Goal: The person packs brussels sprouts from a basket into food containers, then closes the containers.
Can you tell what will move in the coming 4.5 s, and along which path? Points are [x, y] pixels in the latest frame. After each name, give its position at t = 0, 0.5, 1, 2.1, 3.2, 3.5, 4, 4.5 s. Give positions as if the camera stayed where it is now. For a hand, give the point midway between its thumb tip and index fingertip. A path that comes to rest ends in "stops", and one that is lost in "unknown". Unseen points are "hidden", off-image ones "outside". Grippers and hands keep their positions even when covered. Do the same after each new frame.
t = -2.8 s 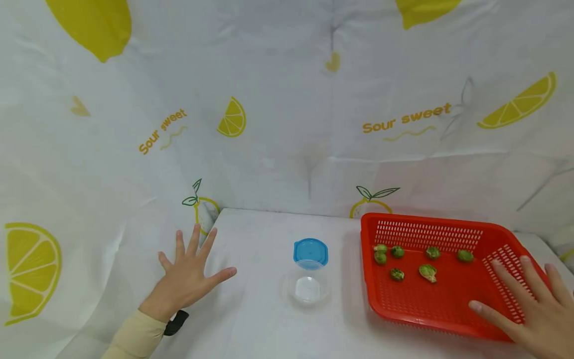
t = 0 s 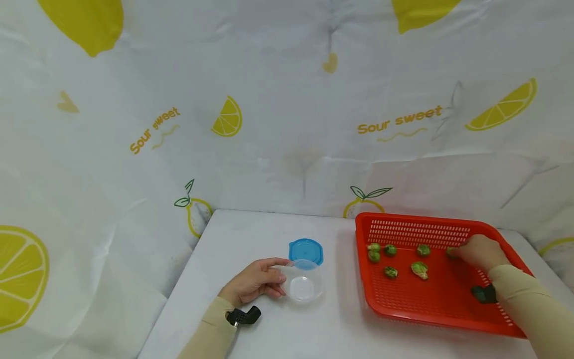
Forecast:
round green brussels sprout: hidden [451, 255] [450, 253] [344, 257] [291, 282] stops

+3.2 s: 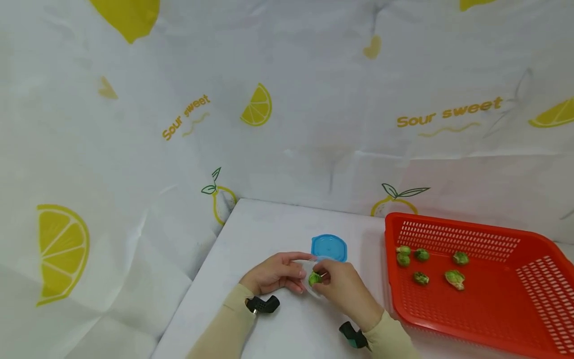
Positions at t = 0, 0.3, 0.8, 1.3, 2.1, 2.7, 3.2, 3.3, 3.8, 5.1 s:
pale leafy brussels sprout: [455, 279] [455, 279] [455, 279] [455, 279] [455, 279] [455, 278] [456, 278] [456, 279] [455, 278] [413, 265]
right hand: [319, 283] [320, 283] [346, 280] [432, 261] [467, 273] [464, 277] [462, 276] [462, 276] [462, 277] [418, 266]

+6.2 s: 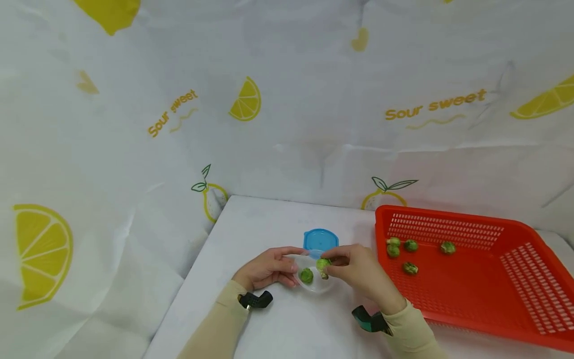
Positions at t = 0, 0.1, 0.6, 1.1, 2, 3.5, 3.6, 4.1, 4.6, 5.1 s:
pale leafy brussels sprout: [323, 266] [322, 267] [316, 274] [313, 282] stops
right hand: [330, 267] [328, 268] [321, 274] [319, 281] [375, 257] [463, 247] [461, 248] [457, 251] [459, 247] [461, 244]

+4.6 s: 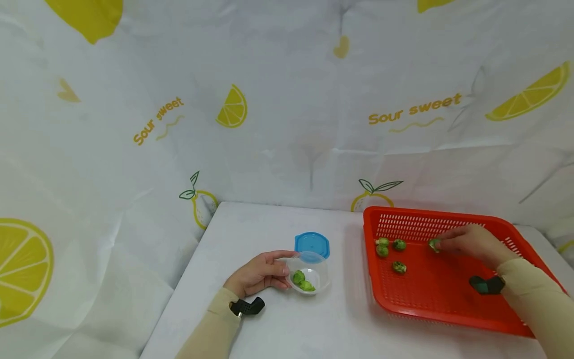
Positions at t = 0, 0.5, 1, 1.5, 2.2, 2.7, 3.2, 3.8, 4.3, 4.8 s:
dark green brussels sprout: [434, 244] [435, 243] [411, 246] [370, 247] [316, 258] [307, 262] [304, 264] [306, 267] stops
right hand: [444, 245] [445, 241] [419, 246] [376, 248] [325, 258] [315, 262] [314, 263] [315, 263] [371, 239] [411, 238]

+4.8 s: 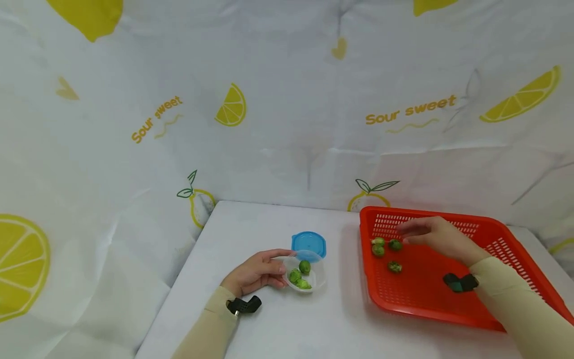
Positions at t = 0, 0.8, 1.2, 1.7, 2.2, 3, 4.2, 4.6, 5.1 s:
green brussels sprout: [396, 244] [395, 243] [395, 244] [395, 244] [400, 243] [399, 248] [319, 258] [311, 267] [313, 269]
right hand: [407, 237] [404, 242] [404, 244] [404, 245] [409, 243] [407, 251] [328, 258] [319, 267] [319, 270]

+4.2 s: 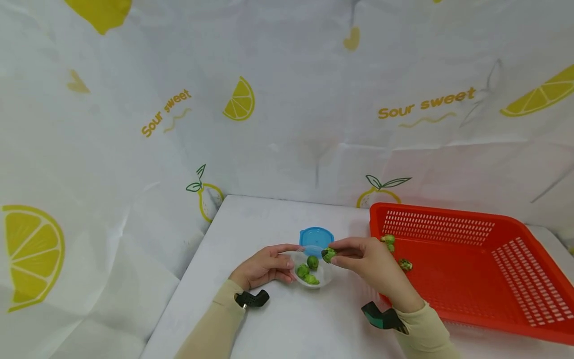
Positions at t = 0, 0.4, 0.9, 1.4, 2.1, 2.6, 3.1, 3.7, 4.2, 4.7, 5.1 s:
green brussels sprout: [328, 255] [319, 263] [321, 266] [322, 274] stops
right hand: [337, 256] [328, 264] [328, 267] [330, 267] [399, 246] [418, 254] [417, 261] stops

